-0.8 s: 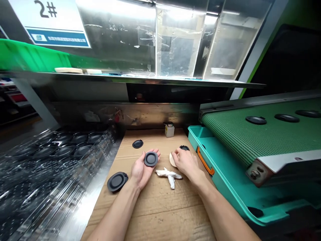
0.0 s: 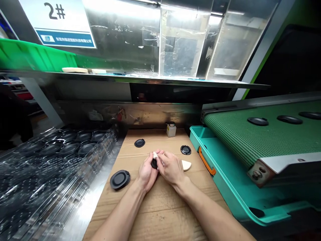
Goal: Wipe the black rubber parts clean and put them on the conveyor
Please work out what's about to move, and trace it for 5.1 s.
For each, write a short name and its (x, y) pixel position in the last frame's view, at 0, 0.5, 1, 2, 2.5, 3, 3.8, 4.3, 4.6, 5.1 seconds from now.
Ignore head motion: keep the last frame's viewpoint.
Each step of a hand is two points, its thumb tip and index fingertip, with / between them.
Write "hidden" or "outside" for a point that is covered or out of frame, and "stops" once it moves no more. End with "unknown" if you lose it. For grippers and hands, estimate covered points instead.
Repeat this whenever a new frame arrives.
white cloth: (155, 156) (173, 152) (168, 153) (170, 145) (169, 124) (171, 124) (147, 164) (147, 163) (150, 163) hidden
right hand: (157, 161)/(156, 160) (173, 149)/(171, 151) (170, 148)/(171, 149) (172, 139)/(172, 139) (172, 124)/(170, 124) (172, 122)/(172, 123) (156, 164)/(154, 164) (154, 163)/(153, 164) (153, 162)/(150, 162) (154, 164)/(151, 166)

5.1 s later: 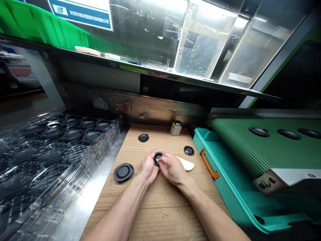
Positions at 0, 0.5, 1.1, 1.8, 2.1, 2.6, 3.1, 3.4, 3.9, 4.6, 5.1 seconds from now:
round black rubber cap: (159, 159) (158, 160) (159, 158) (160, 158) (158, 155) (156, 154) (156, 153) (157, 154) (161, 155) (176, 157) (177, 156)
cream half-round sponge: (187, 165) (187, 165) (187, 165) (187, 165) (187, 165) (180, 161) (161, 150) (163, 151) (172, 154) hidden hidden
white cloth: hidden hidden (162, 155) (165, 153) (159, 161) (179, 180) stops
left hand: (156, 150)/(162, 150) (156, 150)/(162, 150) (156, 150)/(161, 150) (155, 150)/(161, 149) (153, 150)/(159, 148) (150, 147)/(157, 146) (155, 147)/(162, 146) (154, 148)/(160, 147) (155, 147)/(163, 144) (179, 166)/(170, 143) (181, 168)/(164, 143)
right hand: (160, 160)/(157, 161) (160, 157)/(157, 158) (162, 157)/(160, 157) (166, 154)/(164, 155) (160, 163)/(157, 163) (180, 162)/(178, 156) (160, 160)/(158, 153) (163, 160)/(161, 153) (172, 157)/(172, 153) (174, 158)/(172, 152) (174, 158)/(173, 152)

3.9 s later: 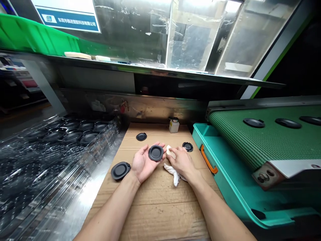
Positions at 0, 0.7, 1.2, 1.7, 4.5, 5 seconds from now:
round black rubber cap: (156, 153) (169, 155) (168, 154) (142, 154) outside outside
left hand: (150, 146)/(158, 143) (172, 163)/(163, 141) (174, 166)/(154, 141) (143, 147)/(137, 142) outside outside

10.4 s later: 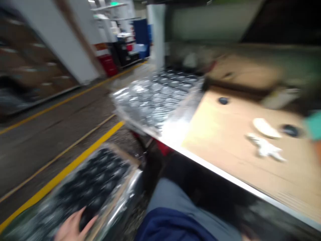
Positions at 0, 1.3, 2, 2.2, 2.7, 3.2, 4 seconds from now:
cream half-round sponge: (266, 129) hidden (265, 112) (240, 118) (237, 119) (239, 118) (253, 118)
round black rubber cap: hidden outside (261, 110) (251, 111) (248, 113) stops

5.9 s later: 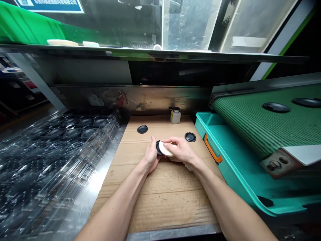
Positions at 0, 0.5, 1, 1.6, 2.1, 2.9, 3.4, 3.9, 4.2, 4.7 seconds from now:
cream half-round sponge: (166, 149) (167, 153) (163, 151) (169, 152) (162, 146) (178, 138) (177, 138) (164, 138) (162, 139) (181, 133)
left hand: (155, 135)/(166, 142) (155, 136)/(165, 140) (156, 136)/(166, 140) (158, 136)/(167, 140) (154, 136)/(164, 140) (153, 135)/(165, 138) stops
right hand: (165, 145)/(162, 145) (165, 150)/(162, 151) (165, 148)/(161, 148) (170, 148)/(166, 150) (165, 145)/(164, 139) (178, 136)/(179, 133) (177, 136)/(178, 133) (165, 142)/(163, 136) (162, 145)/(161, 138) (182, 133)/(184, 128)

